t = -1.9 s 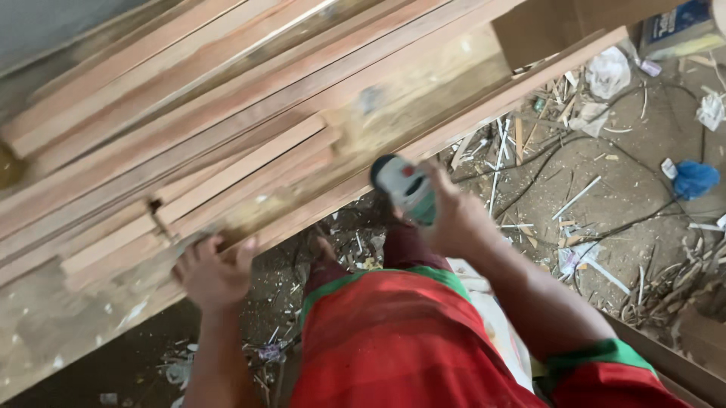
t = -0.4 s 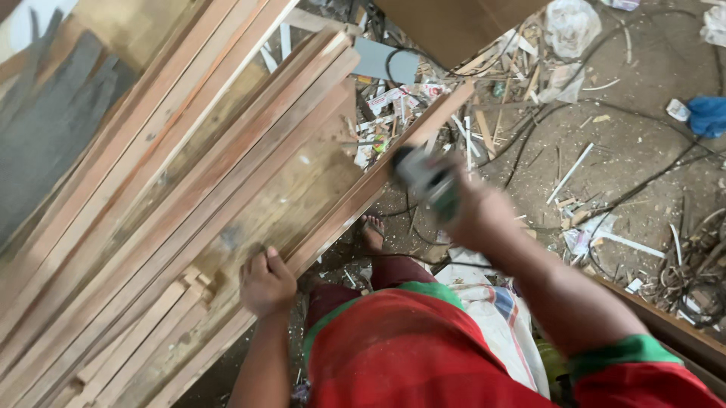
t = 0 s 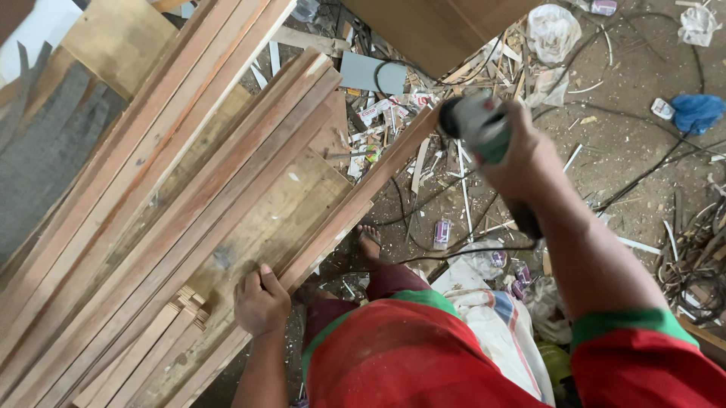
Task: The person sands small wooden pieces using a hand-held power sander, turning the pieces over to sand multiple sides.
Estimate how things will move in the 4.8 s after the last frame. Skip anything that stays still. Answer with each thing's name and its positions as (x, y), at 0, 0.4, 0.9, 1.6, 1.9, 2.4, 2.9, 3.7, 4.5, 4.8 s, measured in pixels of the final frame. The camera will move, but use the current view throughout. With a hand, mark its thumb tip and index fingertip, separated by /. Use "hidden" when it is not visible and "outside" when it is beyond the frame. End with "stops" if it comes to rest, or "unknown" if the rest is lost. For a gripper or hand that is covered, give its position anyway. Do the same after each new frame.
green and grey power sander: (485, 136) (461, 153) (472, 150) (478, 141) (519, 157) (489, 252) (503, 245) (521, 157) (493, 151) (484, 148)
long thin wooden strip: (306, 261) (308, 255) (302, 263) (307, 257) (299, 265) (271, 300) (275, 297) (270, 299) (301, 267) (307, 259)
left hand: (263, 269)/(264, 274) (264, 268)/(261, 271) (267, 266)/(267, 278) (267, 267)/(265, 274) (297, 284)/(277, 276) (275, 306)/(258, 301) (264, 311)/(261, 301) (256, 328)/(248, 307) (347, 225)/(327, 215) (348, 223)/(330, 211)
right hand: (476, 158)/(496, 109) (464, 184)/(474, 124) (457, 184)/(480, 128) (477, 154)/(496, 114) (501, 176)/(538, 126) (467, 263)/(510, 219) (484, 257)/(528, 214) (509, 173)/(528, 122) (483, 173)/(461, 142) (481, 169)/(454, 123)

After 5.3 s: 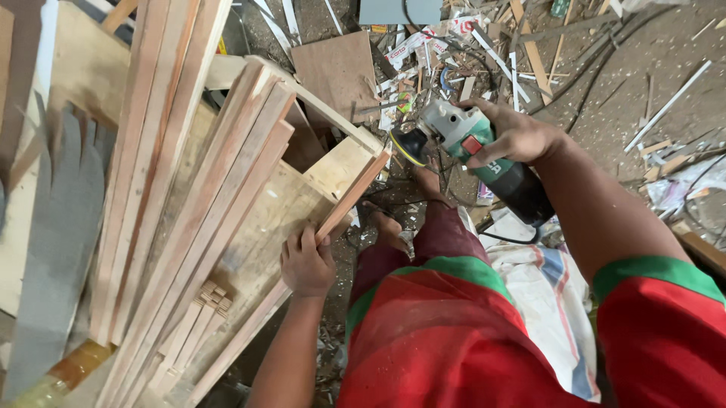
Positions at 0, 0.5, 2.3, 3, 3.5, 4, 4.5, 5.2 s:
green and grey power sander: (476, 153) (469, 152) (451, 340) (479, 334) (465, 328) (348, 380) outside outside
long thin wooden strip: (297, 263) (303, 256) outside (256, 302) (273, 284) (240, 345) (208, 384) outside
left hand: (326, 238)/(314, 224) (328, 240)/(315, 228) outside (245, 311)/(256, 305) (273, 292)/(272, 303) (209, 399)/(201, 395) (186, 402)/(189, 392) outside/(177, 407)
right hand: (472, 166)/(449, 116) (469, 176)/(445, 119) (443, 343)/(458, 318) (464, 331)/(484, 313) (459, 327)/(466, 311) (336, 385)/(342, 353) outside outside

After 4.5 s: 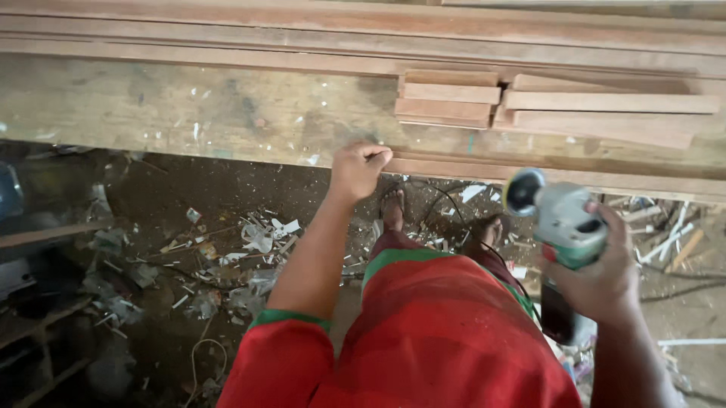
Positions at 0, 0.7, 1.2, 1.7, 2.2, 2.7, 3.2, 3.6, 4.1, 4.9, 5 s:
green and grey power sander: (567, 236) (444, 207) (424, 198) (412, 200) (409, 199) (488, 204) (422, 198) (416, 198) (503, 207) (536, 215) (564, 221)
long thin wooden strip: (567, 179) (523, 163) (517, 164) (520, 165) (528, 167) (542, 166) (536, 167) (548, 168) (559, 168) (586, 169) (587, 169)
right hand: (543, 261)/(593, 208) (435, 238)/(465, 182) (417, 230)/(443, 173) (413, 234)/(431, 173) (409, 234)/(430, 173) (464, 232)/(505, 184) (419, 231)/(442, 173) (416, 233)/(436, 173) (476, 232)/(521, 187) (509, 235)/(557, 195) (532, 235)/(585, 200)

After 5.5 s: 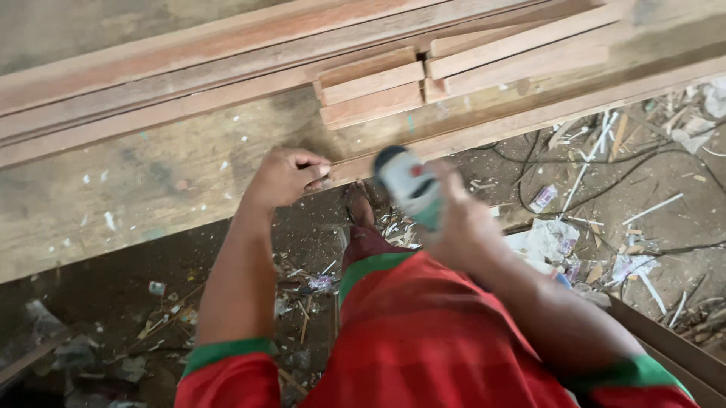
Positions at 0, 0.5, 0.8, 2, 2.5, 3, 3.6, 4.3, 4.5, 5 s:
green and grey power sander: (413, 190) (526, 162) (592, 152) (695, 123) (590, 138) outside outside outside outside outside
long thin wooden strip: (539, 117) (586, 104) (604, 100) (610, 92) (597, 96) (560, 107) (596, 100) (579, 105) (557, 112) (561, 109)
left hand: (327, 171)/(329, 165) (323, 172)/(323, 165) (328, 176)/(330, 165) (344, 148)/(328, 136) (349, 141)/(325, 137) (345, 148)/(317, 147) (579, 114)/(564, 93) (557, 122)/(551, 93) (526, 134)/(530, 100) (537, 126)/(534, 96)
right hand: (422, 230)/(430, 167) (515, 195)/(543, 140) (564, 185)/(602, 132) (682, 152)/(709, 103) (604, 177)/(606, 110) outside outside outside outside outside

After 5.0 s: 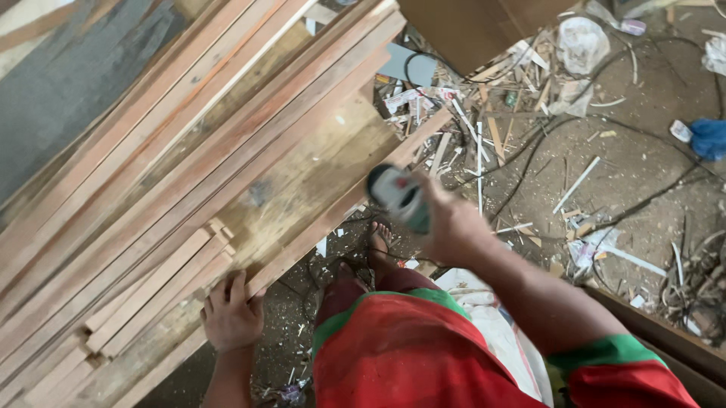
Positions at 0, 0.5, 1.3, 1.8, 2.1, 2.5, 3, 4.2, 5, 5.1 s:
green and grey power sander: (403, 201) (537, 142) (534, 155) (524, 138) (512, 137) (510, 136) (505, 150) (454, 290) (478, 290) (481, 285)
long thin wooden strip: (286, 258) (284, 258) (316, 232) (329, 222) (327, 223) (334, 214) (335, 214) (261, 276) (240, 305) (247, 288)
long thin wooden strip: hidden hidden hidden hidden hidden hidden hidden (228, 281) (244, 287) (244, 287)
left hand: (260, 292)/(241, 273) (275, 289)/(244, 268) (359, 204)/(348, 198) (371, 193)/(358, 188) (367, 198)/(356, 194) (369, 197)/(355, 195) (367, 198)/(354, 194) (245, 312)/(230, 295) (235, 320)/(224, 308) (224, 322)/(214, 309)
right hand: (424, 228)/(414, 175) (517, 165)/(557, 116) (518, 170)/(525, 126) (524, 154)/(502, 109) (519, 149)/(493, 106) (516, 148)/(487, 113) (505, 162)/(485, 130) (448, 297)/(453, 272) (472, 294)/(479, 263) (475, 289)/(479, 261)

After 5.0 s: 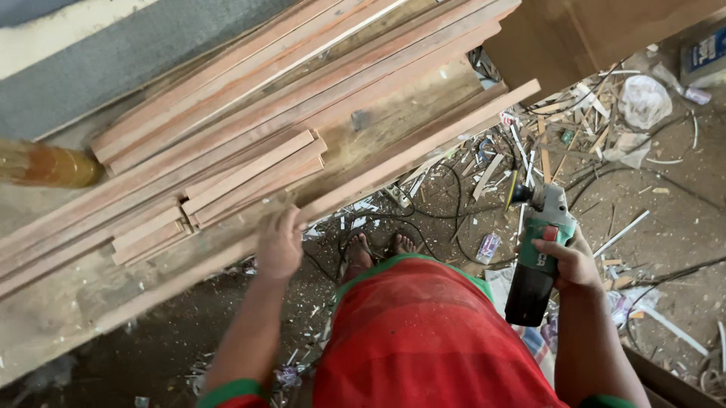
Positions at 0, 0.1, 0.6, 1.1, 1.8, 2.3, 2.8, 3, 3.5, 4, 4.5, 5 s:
green and grey power sander: (542, 244) (545, 241) (535, 250) (448, 260) (188, 311) (148, 317) (181, 296) (201, 289) (177, 297) (316, 239) (215, 276) (399, 190)
long thin wooden strip: (312, 212) (321, 200) (343, 188) (347, 186) (226, 238) (216, 240) (231, 231) (231, 233) (263, 217) (313, 201) (316, 197) (380, 176)
left hand: (304, 224)/(298, 210) (294, 224)/(289, 210) (311, 211)/(309, 197) (228, 254)/(204, 234) (146, 285)/(152, 282) (149, 283)/(156, 280) (149, 283)/(157, 279) (148, 281)/(156, 279) (143, 287)/(152, 281) (141, 286)/(148, 280) (168, 270)/(165, 263) (174, 272)/(167, 269)
right hand: (536, 244)/(546, 220) (539, 243)/(546, 220) (529, 255)/(538, 230) (439, 272)/(453, 224) (185, 344)/(195, 284) (151, 351)/(156, 294) (176, 324)/(186, 274) (193, 308)/(205, 271) (176, 330)/(188, 277) (305, 260)/(322, 217) (224, 306)/(227, 254) (394, 217)/(409, 173)

